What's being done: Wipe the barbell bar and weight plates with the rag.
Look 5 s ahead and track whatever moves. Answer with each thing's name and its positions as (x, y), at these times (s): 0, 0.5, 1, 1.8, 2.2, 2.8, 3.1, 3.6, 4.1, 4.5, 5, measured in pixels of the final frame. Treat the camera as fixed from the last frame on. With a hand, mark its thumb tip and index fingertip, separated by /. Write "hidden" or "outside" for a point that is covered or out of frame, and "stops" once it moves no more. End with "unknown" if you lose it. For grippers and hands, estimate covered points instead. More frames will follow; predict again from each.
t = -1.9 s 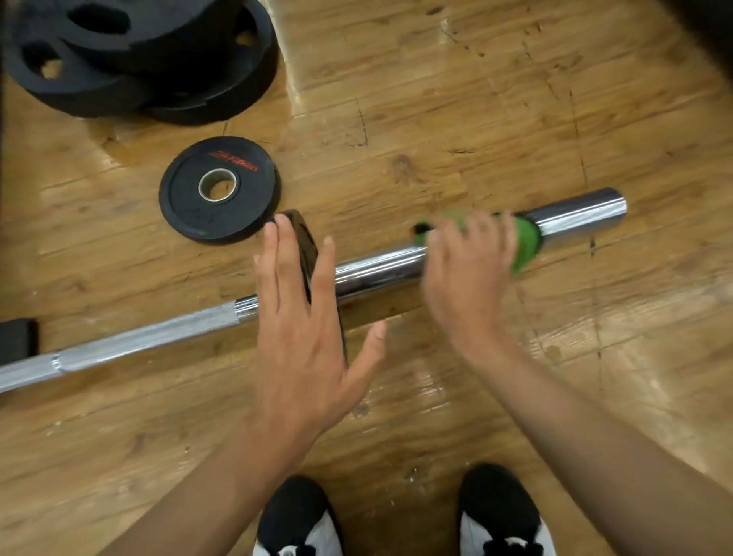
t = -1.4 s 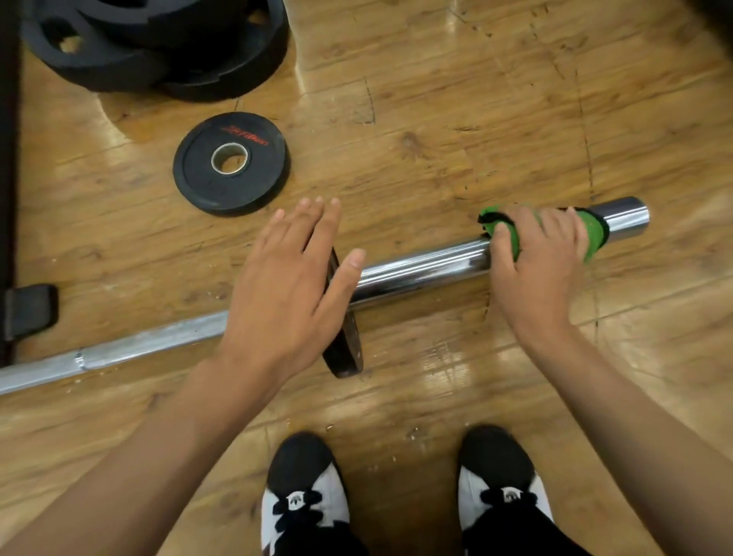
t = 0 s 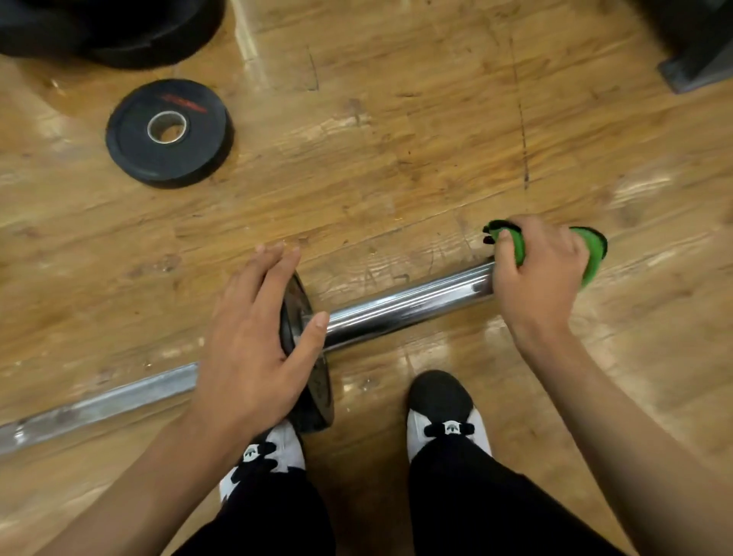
green rag with black trim: (550, 248) (529, 242) (433, 265) (509, 221) (424, 237) (418, 196) (499, 143) (459, 128) (348, 177) (407, 190) (251, 199)
steel barbell with black plate: (307, 335) (302, 329) (297, 316) (295, 295) (289, 290) (271, 251) (268, 222) (259, 194) (268, 209) (261, 241) (201, 287)
left hand: (322, 308)/(296, 249) (313, 286)/(299, 250) (331, 305)/(303, 256) (321, 268)/(304, 239) (325, 292)/(299, 255) (329, 246)/(307, 214) (306, 182)/(280, 152) (283, 128)/(257, 110) (294, 167)/(269, 140) (319, 267)/(301, 221) (173, 310)/(151, 246)
right hand: (509, 231)/(509, 228) (496, 246)/(499, 227) (393, 276)/(396, 244) (466, 217)/(468, 206) (386, 252)/(385, 219) (393, 220)/(379, 182) (464, 148)/(477, 116) (433, 156)/(435, 112) (302, 200)/(291, 163) (356, 196)/(361, 177) (252, 216)/(227, 160)

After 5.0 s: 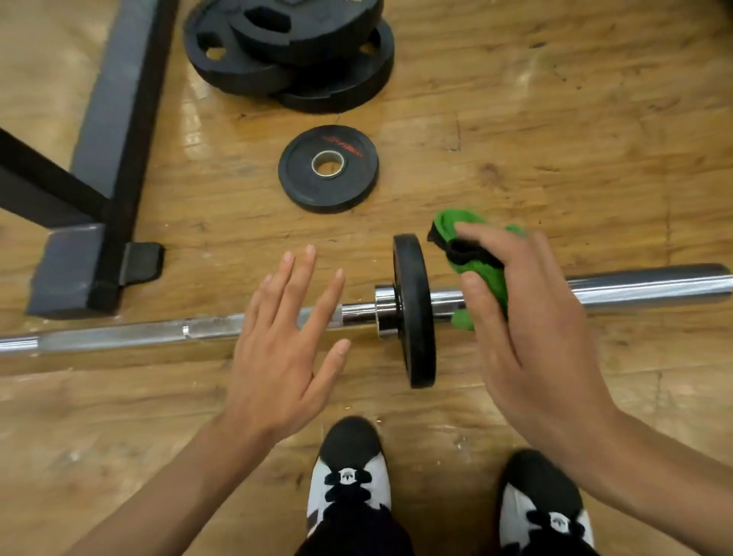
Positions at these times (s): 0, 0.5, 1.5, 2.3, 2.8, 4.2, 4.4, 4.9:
green rag with black trim: (474, 259) (352, 318) (381, 365) (399, 325) (401, 331) (355, 330) (366, 325) (372, 306)
steel barbell with black plate: (366, 313) (366, 313) (285, 364) (302, 358) (300, 365) (263, 341) (289, 336) (301, 329)
left hand: (344, 327)/(334, 268) (255, 332)/(246, 284) (387, 369)/(371, 326) (396, 305)/(384, 329) (396, 310)/(387, 330) (352, 348)/(342, 328) (383, 353)/(376, 321) (390, 321)/(377, 283)
right hand: (473, 273)/(460, 223) (320, 335)/(293, 291) (412, 334)/(424, 284) (411, 320)/(421, 275) (410, 337)/(425, 289) (402, 277)/(409, 250) (407, 267)/(407, 245) (407, 251)/(404, 238)

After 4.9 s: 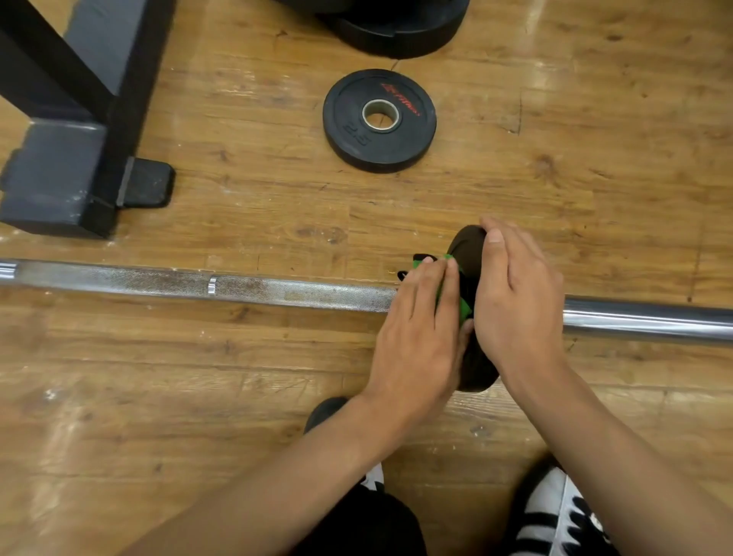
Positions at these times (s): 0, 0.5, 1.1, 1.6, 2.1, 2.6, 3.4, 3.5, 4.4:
green rag with black trim: (438, 287) (432, 286) (421, 291) (332, 296) (340, 311) (353, 302) (315, 263) stops
steel barbell with black plate: (361, 298) (350, 293) (334, 294) (362, 306) (310, 304) (309, 299) (284, 270) (282, 269) (255, 268)
left hand: (460, 306)/(445, 262) (439, 303)/(425, 270) (411, 323)/(426, 259) (360, 322)/(344, 269) (345, 284)/(326, 274) (354, 314)/(341, 276) (339, 268)/(324, 248) (334, 264)/(322, 242) (351, 262)/(332, 259)
right hand: (502, 235)/(483, 219) (514, 220)/(480, 211) (486, 239)/(484, 215) (394, 288)/(410, 266) (391, 281)/(397, 310) (410, 298)/(415, 277) (353, 242)/(359, 269) (350, 235)/(353, 272) (371, 226)/(369, 249)

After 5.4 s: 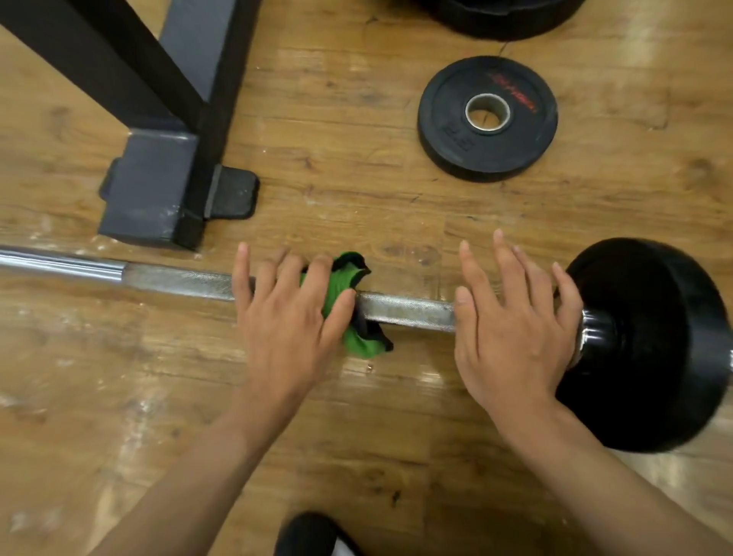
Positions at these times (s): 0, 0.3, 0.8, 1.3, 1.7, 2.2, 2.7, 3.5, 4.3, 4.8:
green rag with black trim: (347, 304) (431, 313) (445, 312) (447, 332) (400, 327) (394, 315) (459, 340) (374, 275) (460, 297) (467, 302)
steel barbell with black plate: (395, 310) (334, 303) (334, 307) (362, 311) (323, 305) (314, 306) (342, 301) (320, 281) (329, 288) (332, 289)
left hand: (348, 277)/(321, 264) (437, 304)/(409, 278) (448, 320)/(436, 284) (306, 284)/(291, 242) (277, 276)/(269, 233) (278, 278)/(274, 243) (282, 262)/(281, 218) (289, 244)/(288, 206) (288, 253)/(287, 213) (287, 256)/(289, 218)
right hand: (471, 281)/(475, 241) (484, 286)/(491, 244) (494, 288)/(491, 251) (443, 317)/(445, 287) (342, 302)/(346, 267) (340, 288)/(340, 290) (389, 296)/(388, 292) (363, 269)/(367, 271) (440, 286)/(439, 286) (438, 278)/(435, 287)

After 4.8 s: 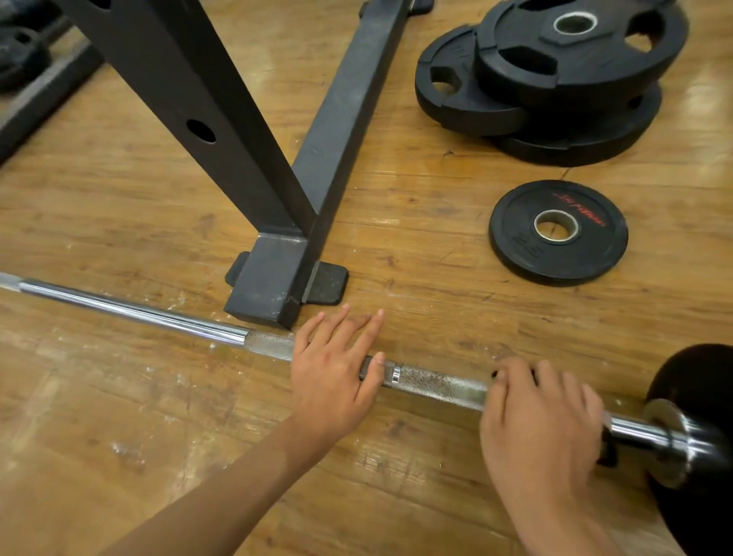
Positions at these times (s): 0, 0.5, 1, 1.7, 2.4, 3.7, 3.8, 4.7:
green rag with black trim: (550, 407) (584, 428) (550, 451) (463, 522) (521, 489) (514, 463) (514, 461) (398, 419)
steel barbell with black plate: (412, 378) (418, 385) (419, 425) (433, 515) (404, 450) (374, 427) (357, 420) (325, 394)
left hand: (375, 344)/(377, 310) (372, 345)/(374, 312) (363, 388)/(365, 350) (341, 477)/(355, 427) (359, 418)/(363, 384) (336, 426)/(353, 361) (305, 423)/(335, 363) (291, 365)/(299, 309)
right hand: (519, 379)/(514, 387) (519, 382)/(519, 388) (530, 443)/(529, 430) (390, 483)/(385, 468) (430, 447)/(436, 436) (425, 430)/(445, 416) (427, 426)/(449, 411) (398, 406)/(417, 381)

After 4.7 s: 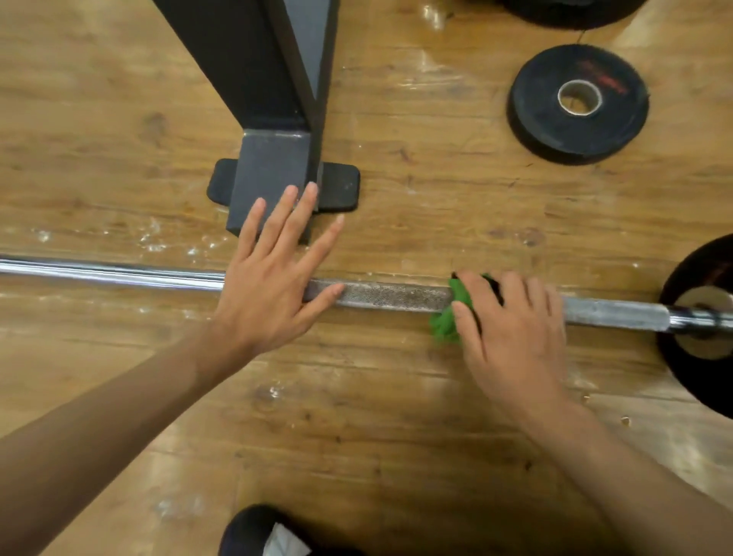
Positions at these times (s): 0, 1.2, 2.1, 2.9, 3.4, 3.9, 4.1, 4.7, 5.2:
green rag with black trim: (464, 307) (457, 316) (355, 312) (455, 305) (462, 298) (419, 320) (408, 315) (389, 306) (482, 323)
steel barbell with black plate: (384, 297) (325, 311) (308, 292) (325, 288) (351, 283) (351, 292) (340, 291) (324, 285) (351, 291)
left hand: (342, 273)/(334, 211) (275, 299)/(292, 254) (266, 267)/(267, 226) (265, 258)/(268, 220) (265, 249)/(271, 216) (265, 260)/(273, 228) (264, 260)/(273, 229) (265, 253)/(272, 223) (265, 259)/(271, 226)
right hand: (468, 294)/(475, 269) (453, 316)/(465, 281) (367, 300)/(346, 259) (481, 306)/(427, 283) (508, 302)/(441, 265) (457, 315)/(437, 303) (410, 327)/(381, 274) (404, 296)/(375, 261) (506, 301)/(479, 257)

